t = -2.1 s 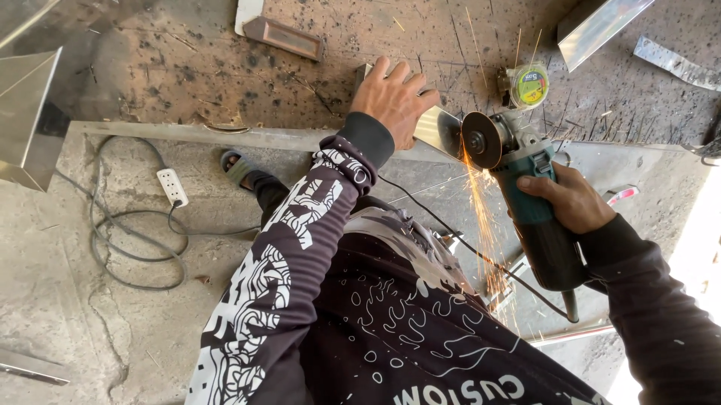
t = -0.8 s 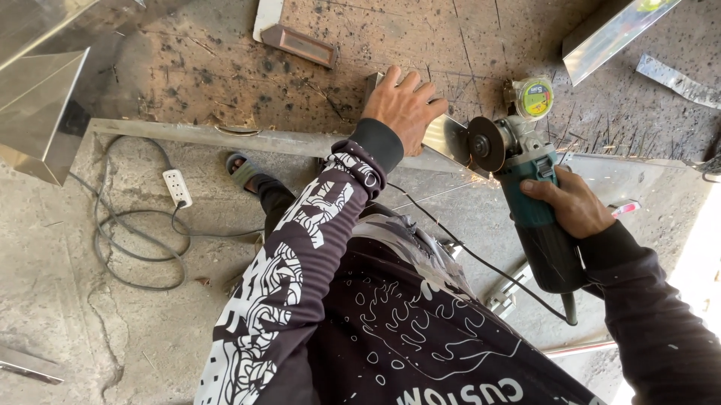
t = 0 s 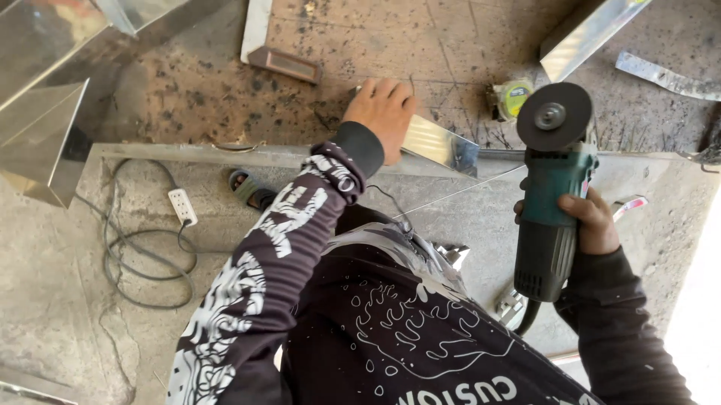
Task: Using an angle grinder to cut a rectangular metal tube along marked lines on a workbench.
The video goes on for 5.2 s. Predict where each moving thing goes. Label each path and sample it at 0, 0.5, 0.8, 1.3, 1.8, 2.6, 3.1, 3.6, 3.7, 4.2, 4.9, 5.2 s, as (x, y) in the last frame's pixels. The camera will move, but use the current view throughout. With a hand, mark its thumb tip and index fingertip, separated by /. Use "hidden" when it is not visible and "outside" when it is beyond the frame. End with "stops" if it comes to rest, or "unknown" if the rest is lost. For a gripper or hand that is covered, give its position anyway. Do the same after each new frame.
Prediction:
teal and black angle grinder: (552, 195) (532, 215) (502, 220) (497, 214) (498, 209) (502, 227) (494, 223) (493, 220) (493, 220) (495, 215) (497, 212) (499, 208)
short shiny rectangular metal tube: (416, 135) (415, 126) (416, 133) (418, 133) (418, 133) (420, 137) (429, 133) stops
left hand: (398, 152)/(409, 106) (396, 150)/(395, 102) (395, 157)/(392, 124) (395, 158)/(395, 124) (397, 156)/(396, 122) (394, 161)/(402, 116) (399, 135)/(410, 116) stops
right hand: (562, 201)/(534, 175) (513, 221)/(520, 199) (473, 228)/(503, 213) (471, 223)/(504, 213) (472, 219)/(503, 208) (475, 232)/(500, 221) (467, 232)/(497, 224) (466, 229)/(497, 221) (467, 228)/(497, 220) (469, 224)/(501, 217) (469, 219)/(502, 211) (468, 217)/(502, 209)

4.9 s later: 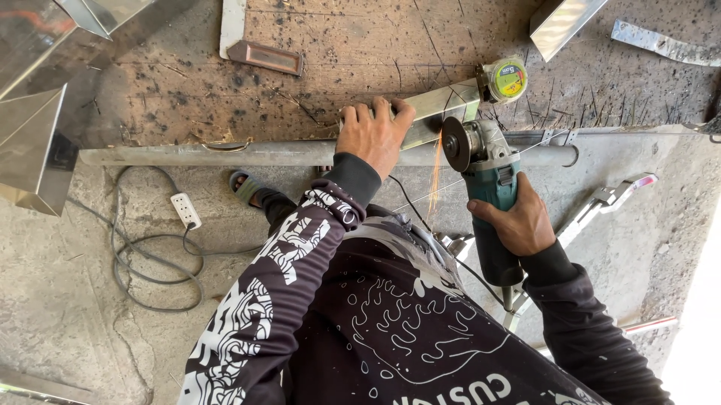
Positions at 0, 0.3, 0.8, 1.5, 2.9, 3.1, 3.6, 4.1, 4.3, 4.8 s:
teal and black angle grinder: (492, 195) (493, 191) (494, 188) (496, 184) (489, 206) (494, 199) (495, 193) (500, 176) (500, 178) (495, 191)
left hand: (387, 118)/(397, 104) (388, 118)/(397, 105) (389, 120)/(397, 105) (393, 122)/(397, 105) (394, 163)/(389, 104) (394, 162)/(389, 102) (392, 159)/(390, 103) stops
right hand: (463, 204)/(497, 194) (462, 202)/(498, 192) (465, 199)/(500, 188) (466, 193)/(504, 182) (464, 217)/(495, 203) (464, 212)/(498, 195) (468, 206)/(502, 189) (472, 191)/(509, 173) (473, 192)/(509, 174) (470, 204)/(506, 186)

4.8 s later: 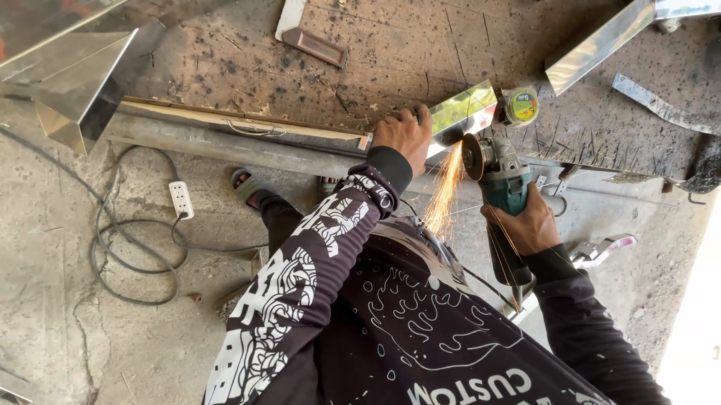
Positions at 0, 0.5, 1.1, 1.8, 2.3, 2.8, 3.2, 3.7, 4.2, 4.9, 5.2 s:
teal and black angle grinder: (504, 200) (510, 188) (509, 196) (509, 189) (510, 193) (511, 191) (514, 184) (513, 184) (512, 189) (520, 228) (512, 218)
short shiny rectangular metal tube: (442, 126) (442, 127) (441, 127) (443, 126) (443, 125) (442, 125) (443, 124) (442, 124) (442, 125) (448, 111) (447, 121)
left hand: (413, 156)/(417, 109) (417, 158)/(417, 111) (418, 150)/(418, 113) (418, 148)/(419, 112) (416, 150)/(419, 112) (417, 156)/(417, 113) (416, 154)/(417, 113) (416, 152)/(417, 113) (419, 159)/(418, 112) (425, 150)/(427, 99) (428, 171)/(416, 124)
right hand: (479, 209)/(513, 199) (482, 194)/(520, 185) (478, 205)/(516, 194) (482, 195)/(519, 185) (481, 205)/(516, 192) (482, 201)/(518, 187) (483, 195)/(519, 181) (486, 194)/(519, 178) (487, 201)/(520, 186) (496, 230)/(512, 221) (487, 218)/(506, 215)

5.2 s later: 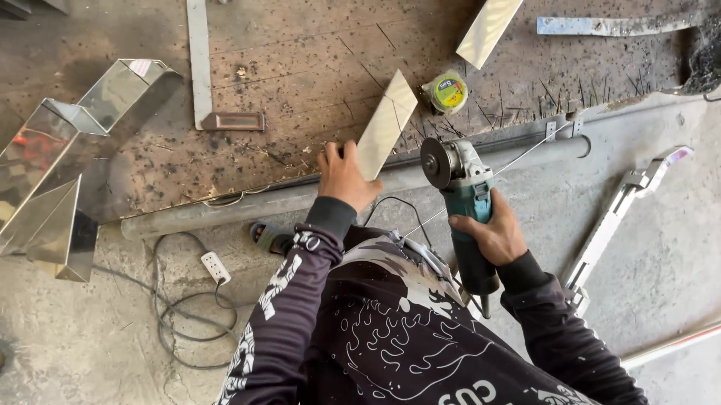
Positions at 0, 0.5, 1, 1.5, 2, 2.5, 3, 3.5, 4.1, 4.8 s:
teal and black angle grinder: (466, 210) (471, 219) (471, 216) (470, 210) (472, 213) (474, 211) (474, 204) (471, 197) (467, 189) (468, 184)
short shiny rectangular metal tube: (377, 137) (393, 172) (393, 169) (394, 169) (394, 169) (396, 162) stops
left hand: (378, 189)/(351, 151) (396, 222)/(366, 183) (398, 221)/(366, 184) (399, 221)/(367, 185) (400, 222)/(368, 185) (398, 214)/(367, 177) (399, 215)/(368, 179) stops
right hand: (439, 220)/(463, 207) (442, 233)/(473, 220) (446, 231)/(475, 215) (446, 227)/(477, 210) (448, 230)/(477, 213) (449, 229)/(478, 213) (454, 221)/(483, 204) (446, 216)/(476, 198) (442, 205)/(475, 187) (444, 200)/(477, 181)

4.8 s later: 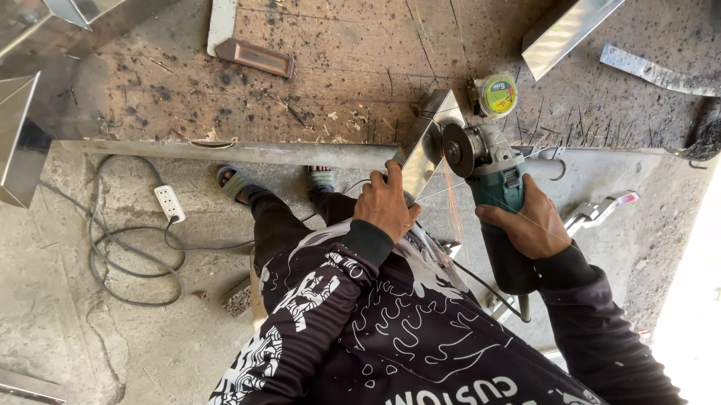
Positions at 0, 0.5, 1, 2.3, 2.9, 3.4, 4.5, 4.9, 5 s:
teal and black angle grinder: (498, 199) (498, 190) (496, 182) (498, 208) (498, 194) (498, 188) stops
right hand: (471, 210)/(505, 198) (466, 203)/(501, 190) (465, 195)/(501, 182) (469, 220)/(502, 206) (469, 207)/(500, 192) (467, 199)/(499, 182) (464, 204)/(497, 189) (467, 199)/(502, 182) (466, 200)/(500, 184)

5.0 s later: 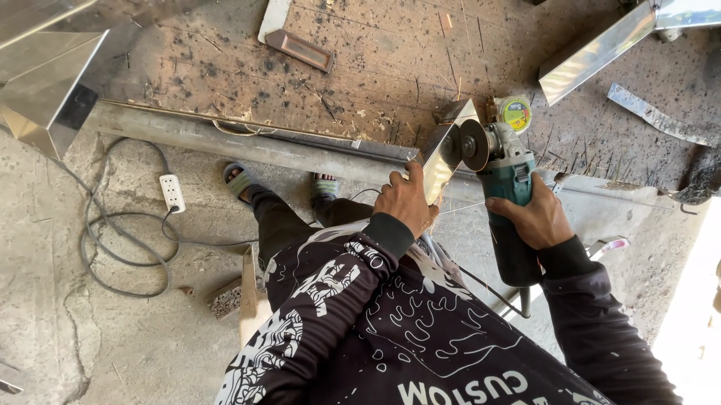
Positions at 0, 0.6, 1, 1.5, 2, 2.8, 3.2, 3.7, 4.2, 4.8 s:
teal and black angle grinder: (508, 195) (506, 194) (535, 200) (517, 198) (515, 194) (514, 193) stops
short shiny rectangular metal tube: (442, 155) (442, 156) (437, 145) (423, 146) (425, 148) (425, 147) stops
left hand: (432, 210)/(409, 169) (433, 210)/(410, 170) (404, 183)/(414, 137) (410, 163)/(421, 124) (411, 165)/(421, 126) (411, 165)/(420, 128) (414, 164)/(419, 127) (413, 155)/(419, 128) (412, 154)/(418, 132) (412, 140)/(419, 131)
right hand: (479, 204)/(510, 193) (480, 202)/(510, 191) (502, 207)/(526, 192) (492, 200)/(516, 199) (487, 195)/(515, 195) (485, 194)/(513, 193) (487, 194)/(514, 193) (488, 187)/(514, 185) (489, 190)/(517, 189) (487, 188)/(511, 187)

